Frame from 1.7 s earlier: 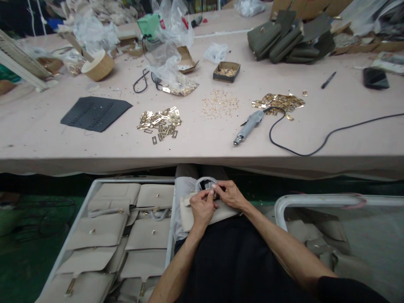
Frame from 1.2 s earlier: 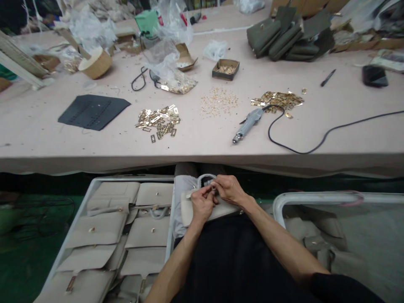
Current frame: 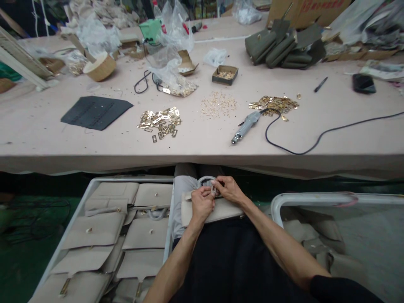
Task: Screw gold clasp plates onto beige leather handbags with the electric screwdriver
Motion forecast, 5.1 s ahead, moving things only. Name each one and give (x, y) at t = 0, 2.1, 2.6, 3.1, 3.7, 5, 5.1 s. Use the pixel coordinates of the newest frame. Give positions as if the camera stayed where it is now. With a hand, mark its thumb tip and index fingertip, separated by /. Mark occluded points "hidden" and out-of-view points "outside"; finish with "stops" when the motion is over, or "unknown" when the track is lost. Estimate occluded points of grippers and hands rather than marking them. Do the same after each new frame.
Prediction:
beige leather handbag: (213, 208) hidden hidden (185, 206) (205, 207) stops
right hand: (212, 182)/(216, 190) (168, 133)/(176, 130) unknown

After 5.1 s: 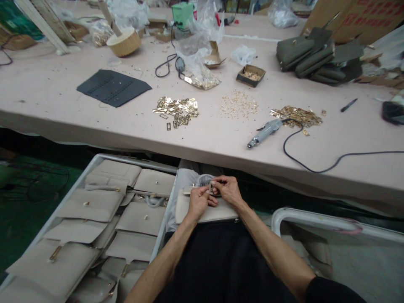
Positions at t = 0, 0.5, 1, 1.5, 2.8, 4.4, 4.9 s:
beige leather handbag: (208, 208) (208, 208) (208, 208) (208, 207) (209, 209) (212, 199) (215, 195)
grey electric screwdriver: (264, 133) (264, 133) (264, 133) (264, 133) (264, 133) (272, 121) (273, 118)
right hand: (211, 182)/(211, 182) (213, 184)/(212, 183) (213, 185)/(212, 185) (214, 183)/(213, 182) (215, 188)/(211, 187) (277, 104)/(277, 112) unknown

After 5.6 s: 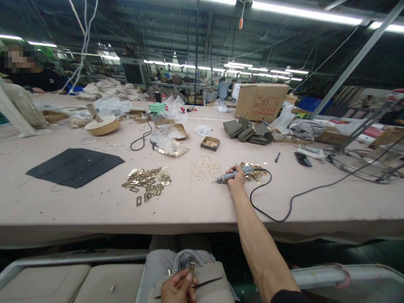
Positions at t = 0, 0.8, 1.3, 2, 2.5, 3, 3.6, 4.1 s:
beige leather handbag: (199, 286) (197, 287) (198, 289) (198, 292) outside outside outside outside
grey electric screwdriver: (235, 174) (234, 174) (235, 175) (236, 175) (238, 182) (221, 238) (210, 244) (199, 250)
left hand: (193, 271)/(193, 272) (192, 272)/(193, 273) (192, 273)/(194, 274) (193, 273)/(194, 273) (195, 270)/(195, 273) (194, 272)/(195, 274) (194, 271)/(195, 274) (193, 276)/(197, 283)
right hand: (235, 164)/(236, 167) (235, 165)/(238, 168) (236, 165)/(238, 169) (236, 165)/(239, 169) (240, 168)/(241, 172) (208, 232)/(212, 236) (195, 239)/(199, 242) (179, 259)/(188, 259)

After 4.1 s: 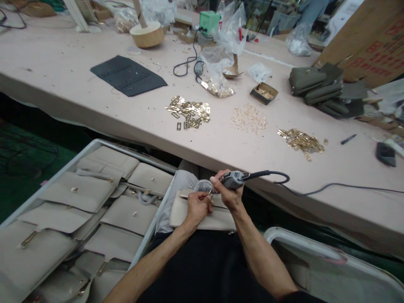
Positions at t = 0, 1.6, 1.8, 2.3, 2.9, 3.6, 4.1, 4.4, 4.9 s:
beige leather handbag: (205, 212) (214, 206) (215, 203) (217, 202) (217, 201) (216, 202) (215, 202) (213, 202) (207, 211)
grey electric screwdriver: (230, 181) (295, 137) (297, 135) (291, 136) (292, 136) (294, 138) (294, 138) (297, 137) (293, 165)
left hand: (212, 195)/(214, 201) (216, 195)/(212, 192) stops
right hand: (212, 179)/(218, 183) (310, 122)/(307, 130) (307, 123)/(304, 131) (300, 125)/(300, 132) (300, 124)/(299, 131) (307, 124)/(302, 133) (305, 125)/(302, 134) (308, 124)/(304, 133) (290, 153)/(293, 155)

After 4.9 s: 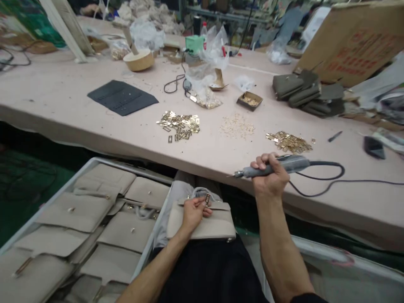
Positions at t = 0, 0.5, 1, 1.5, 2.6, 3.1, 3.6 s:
beige leather handbag: (202, 221) (202, 221) (201, 221) (200, 222) (201, 222) (233, 213) (294, 242)
grey electric screwdriver: (275, 167) (232, 189) (224, 195) (217, 193) hidden (271, 151) (270, 151)
gold clasp plate: (207, 199) (205, 201) (204, 201) (202, 201) hidden (237, 205) outside
left hand: (210, 200)/(208, 199) (209, 200)/(208, 200) (208, 201)/(209, 200) (206, 202)/(208, 204) (212, 207)/(209, 204) (239, 208)/(237, 204) (334, 298)/outside
right hand: (270, 156)/(274, 158) (220, 182)/(223, 183) (208, 190)/(211, 193) (198, 197)/(202, 198) unknown

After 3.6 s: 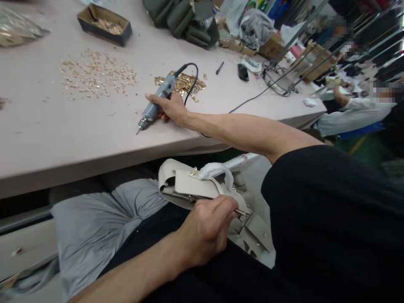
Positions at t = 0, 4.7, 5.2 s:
left hand: (229, 214)/(240, 214) (206, 165)/(220, 146) (208, 152)/(216, 142)

